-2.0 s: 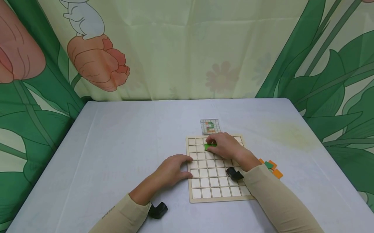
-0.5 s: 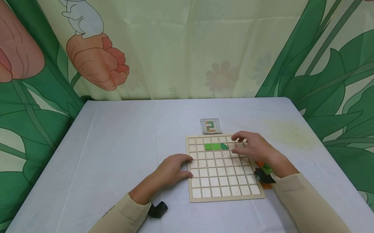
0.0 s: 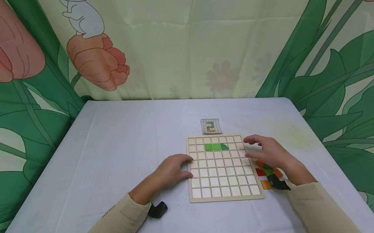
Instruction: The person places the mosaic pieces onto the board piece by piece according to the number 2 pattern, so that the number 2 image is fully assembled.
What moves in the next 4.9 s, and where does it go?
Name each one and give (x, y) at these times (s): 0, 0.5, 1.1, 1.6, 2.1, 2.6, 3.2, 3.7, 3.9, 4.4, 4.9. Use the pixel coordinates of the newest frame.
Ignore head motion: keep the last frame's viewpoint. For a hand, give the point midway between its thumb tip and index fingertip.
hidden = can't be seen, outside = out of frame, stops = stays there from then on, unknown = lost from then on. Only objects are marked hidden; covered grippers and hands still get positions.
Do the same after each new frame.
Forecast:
orange square tile: (273, 163) (273, 163) (273, 163) (273, 163) (273, 163) (272, 161) (268, 157) (264, 154) (263, 154) (257, 149) (246, 148)
right hand: (246, 148) (258, 156) (267, 163) (269, 165) (273, 164) (274, 163) (271, 158) (268, 155) (267, 154) (259, 149) (249, 148)

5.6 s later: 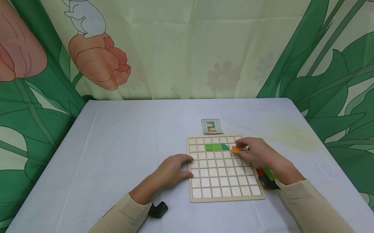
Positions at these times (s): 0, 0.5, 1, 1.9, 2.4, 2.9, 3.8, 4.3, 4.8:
orange square tile: (236, 150) (231, 151) (229, 153) stops
right hand: (239, 148) (234, 149) (232, 151) (230, 152) (230, 152) (229, 153) (234, 152) (244, 154) (254, 158)

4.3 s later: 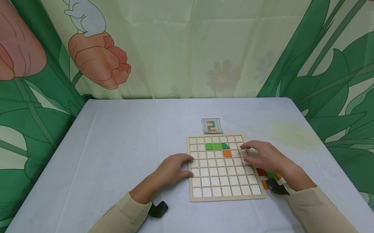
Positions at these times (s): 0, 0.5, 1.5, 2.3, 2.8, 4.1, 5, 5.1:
right hand: (244, 154) (254, 157) (267, 163) (263, 162) (262, 163) (269, 161) stops

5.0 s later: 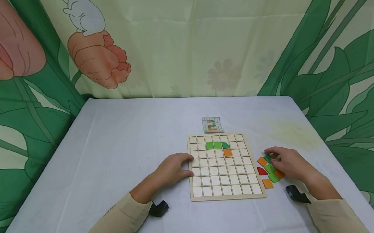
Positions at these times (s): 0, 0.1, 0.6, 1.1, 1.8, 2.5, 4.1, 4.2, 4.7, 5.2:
dark green quarter-circle tile: (268, 158) (267, 157) (267, 155) (267, 155) (267, 154) (252, 155) (233, 159) (233, 159) (232, 160) (230, 161)
right hand: (270, 158) (269, 158) (267, 157) (267, 158) (267, 156) (251, 157) (233, 160) stops

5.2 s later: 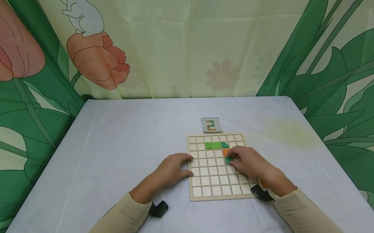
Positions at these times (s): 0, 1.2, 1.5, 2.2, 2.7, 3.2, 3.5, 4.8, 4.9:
right hand: (231, 160) (233, 157) (237, 156) (254, 160) (260, 162) (260, 160) stops

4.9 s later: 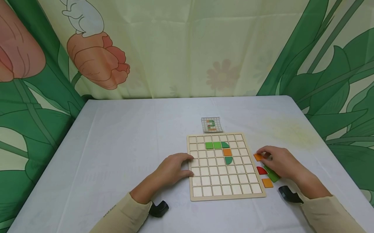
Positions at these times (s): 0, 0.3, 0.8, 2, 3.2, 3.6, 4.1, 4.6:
orange square tile: (258, 157) (258, 157) (257, 158) (248, 155) (228, 156) (224, 157) (222, 159) (221, 160)
right hand: (261, 158) (261, 158) (260, 159) (250, 155) (230, 156) (227, 157) (225, 159) (223, 161)

